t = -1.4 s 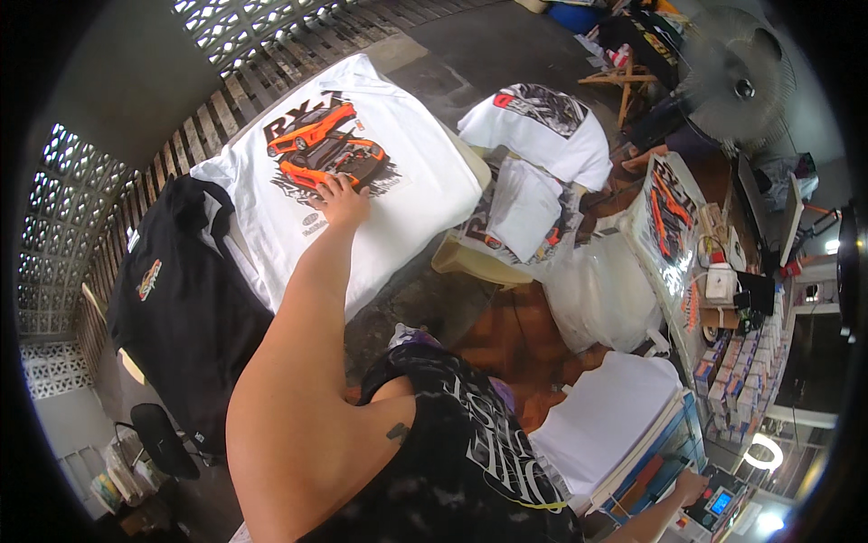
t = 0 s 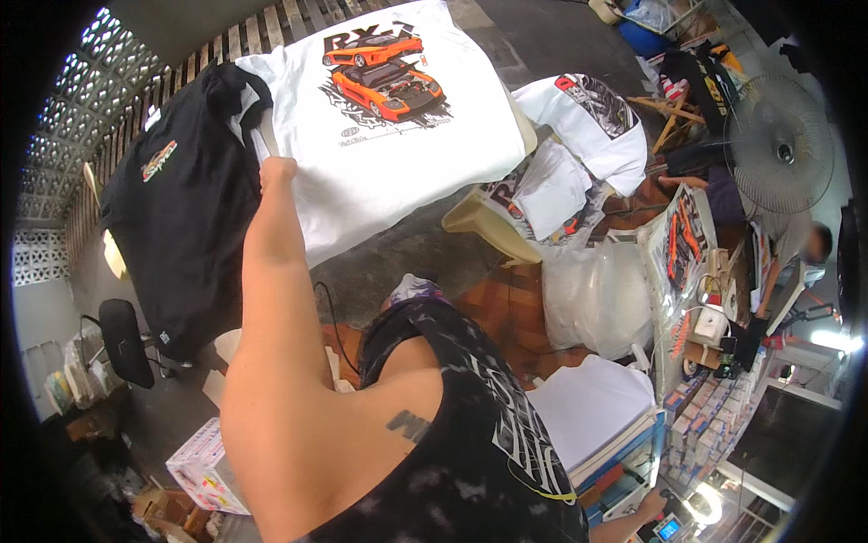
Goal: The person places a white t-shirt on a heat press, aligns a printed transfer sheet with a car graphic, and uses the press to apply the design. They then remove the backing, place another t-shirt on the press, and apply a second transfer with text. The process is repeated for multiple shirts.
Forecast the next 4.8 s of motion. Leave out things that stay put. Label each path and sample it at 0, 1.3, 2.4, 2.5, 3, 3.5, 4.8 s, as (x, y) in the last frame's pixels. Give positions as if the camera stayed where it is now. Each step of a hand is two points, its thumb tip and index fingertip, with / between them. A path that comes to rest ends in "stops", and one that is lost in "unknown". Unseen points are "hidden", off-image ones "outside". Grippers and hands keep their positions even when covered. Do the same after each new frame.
blue and white heat press head: (631, 502) (631, 502) (650, 495) (645, 497) (644, 496) (645, 504) (602, 526)
left hand: (288, 163)/(277, 165) (465, 228)/(465, 223) (558, 318)/(554, 311) (589, 334)/(586, 328) (766, 459)/(771, 454) (757, 507)/(717, 537) (724, 493)/(717, 507)
right hand: (657, 489)/(660, 497) (650, 481)/(651, 494) (653, 477)/(649, 486) (650, 477)/(646, 487) (647, 478)/(647, 487) (654, 478)/(652, 485) (600, 520)/(600, 528)

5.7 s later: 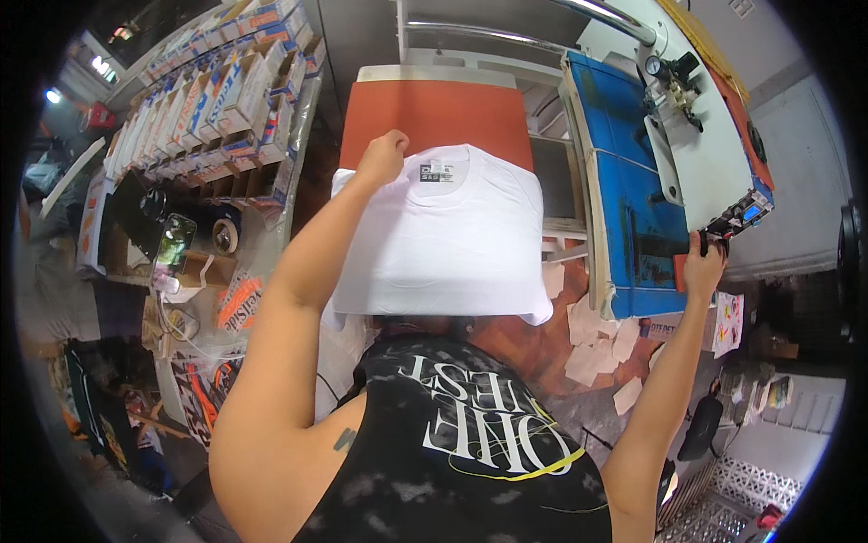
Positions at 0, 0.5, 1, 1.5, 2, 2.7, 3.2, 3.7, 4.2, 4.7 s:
blue and white heat press head: (665, 170) (665, 179) (670, 164) (685, 164) stops
plain white t-shirt: (441, 242) (441, 242) (441, 242) (441, 242) (431, 245) (441, 244) (433, 262) (578, 266) (444, 157) (446, 181)
small red silicone pad: (411, 140) (493, 96) (683, 259) stops
left hand: (406, 150)/(405, 142) (462, 99)/(469, 94) (523, 279)/(488, 296) (384, 349)/(386, 346) (333, 318)/(334, 318) (356, 183)/(351, 176) (296, 207)/(293, 198) (155, 283)/(146, 284) (300, 38)/(288, 43) (365, 67)/(359, 56)
right hand: (692, 231)/(705, 233) (688, 227)/(701, 230) (707, 234)/(715, 235) (573, 206)/(577, 203) (527, 221)/(542, 204) (554, 192)/(560, 189) (622, 215)/(629, 219) (711, 274)/(714, 272) (602, 49)/(602, 49) (509, 79)/(517, 72)

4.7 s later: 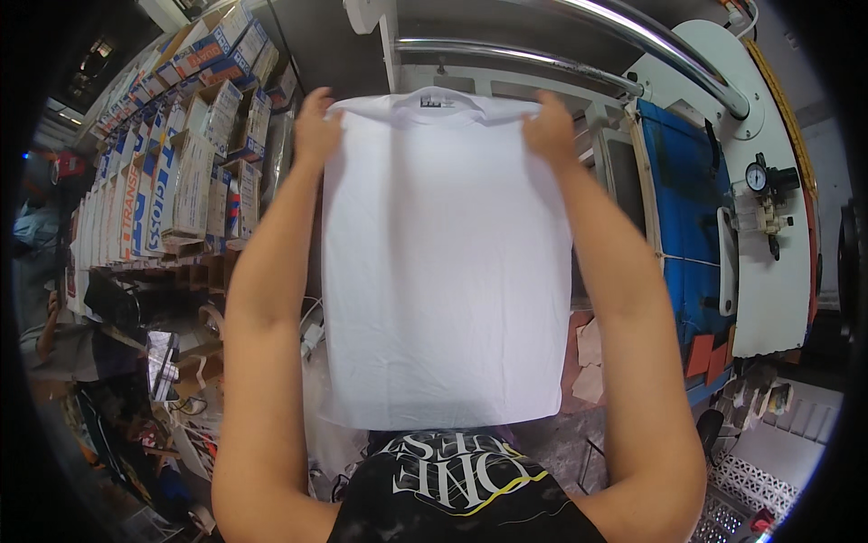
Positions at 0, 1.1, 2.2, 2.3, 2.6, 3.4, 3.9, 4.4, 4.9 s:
plain white t-shirt: (445, 258) (429, 303) (453, 262) (453, 264) (450, 265) hidden hidden hidden hidden
smartphone with charging cable: (163, 364) hidden (171, 360) (172, 360) (168, 363) (143, 360) (151, 347) (156, 346) (159, 343)
left hand: (337, 107)/(329, 92) (311, 356)/(317, 357) (189, 324)/(159, 298) (186, 322)/(159, 298) (168, 314)/(152, 307) (109, 335)/(101, 341) (114, 333)/(111, 342) (119, 332)/(113, 340) (125, 323)/(120, 335)
right hand: (522, 113)/(532, 102) (587, 321)/(572, 314) (567, 345)/(555, 338) (568, 346)/(557, 340) (570, 354)/(559, 348) unknown

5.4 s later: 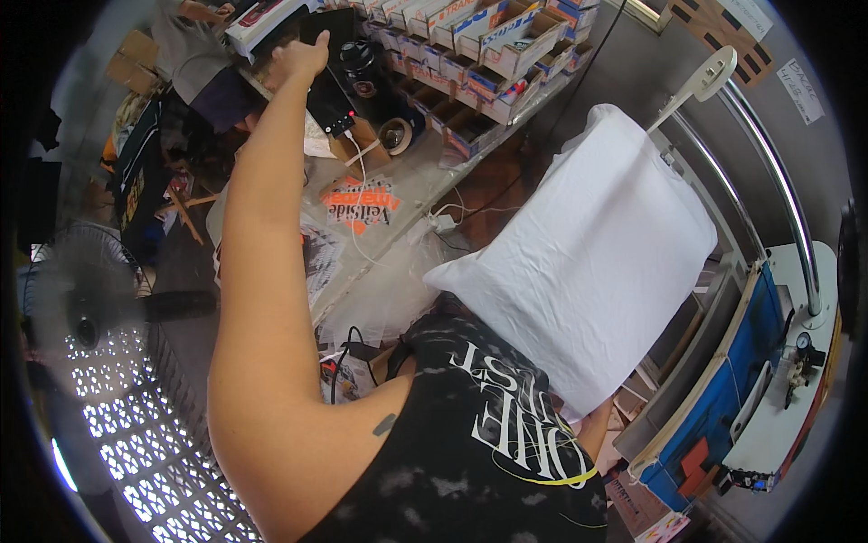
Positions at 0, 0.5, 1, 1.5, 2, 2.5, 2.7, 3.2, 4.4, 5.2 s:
plain white t-shirt: hidden (595, 262) (584, 259) (578, 264) (587, 273) (582, 262) (596, 255) (582, 248) (591, 251) (576, 269)
left hand: (327, 31)/(300, 43) (472, 235)/(474, 243) (424, 237)/(433, 237) (427, 242)/(433, 243) (415, 227)/(428, 229) (460, 258)/(460, 268) (507, 179)/(523, 212) (537, 106)/(544, 115) (554, 146)/(557, 161) (432, 234)/(436, 238)

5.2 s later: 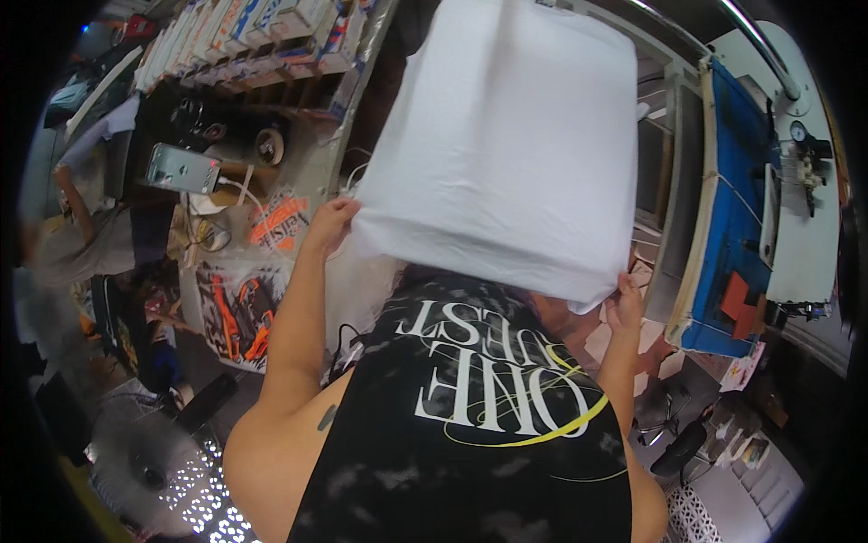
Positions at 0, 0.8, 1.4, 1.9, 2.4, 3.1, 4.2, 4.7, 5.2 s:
plain white t-shirt: (509, 156) (516, 152) (514, 128) (509, 136) (511, 138) (505, 140) (520, 128) (520, 130) (520, 135)
left hand: (354, 206)/(360, 207) (402, 211)/(415, 217) (387, 32)/(414, 47) (385, 45)/(391, 42) (384, 43)/(389, 39) (380, 46)/(384, 51) (498, 9)/(496, 10) (440, 2)/(437, 6) (395, 186)/(408, 189)
right hand: (620, 273)/(616, 270) (579, 258)/(567, 259) (656, 111)/(637, 104) (646, 119)/(637, 114) (652, 121)/(644, 116) (647, 117)/(642, 114) (562, 35)/(570, 37) (626, 62)/(634, 67) (603, 239)/(582, 237)

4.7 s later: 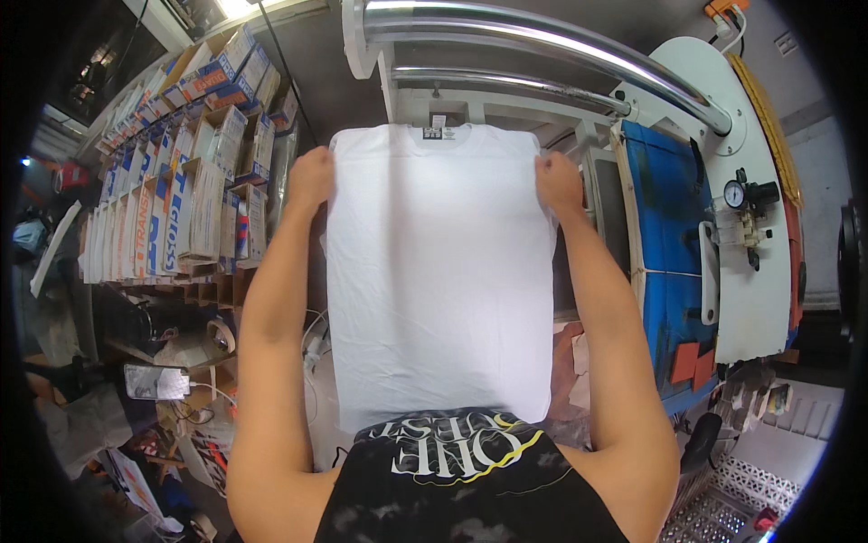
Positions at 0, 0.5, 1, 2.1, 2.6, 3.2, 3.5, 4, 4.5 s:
plain white t-shirt: (441, 271) (441, 278) (440, 294) stops
VeilSide Mazda text transfer: (251, 397) (251, 397) (251, 397) (258, 383) (249, 443) (432, 340) (426, 314) (405, 295) (402, 300)
black-handled scissors: hidden hidden hidden hidden hidden (810, 309) (797, 231) (696, 378) (525, 437)
left hand: (331, 156)/(330, 158) (342, 352)/(355, 347) (322, 382)/(323, 379) (248, 402)/(243, 407) (257, 439)/(254, 427) (401, 360)/(409, 333) (369, 346)/(384, 340) (332, 352)/(354, 330) (333, 369)/(353, 330)
right hand: (532, 161)/(541, 158) (546, 343)/(527, 343) (571, 314)/(575, 308) unknown

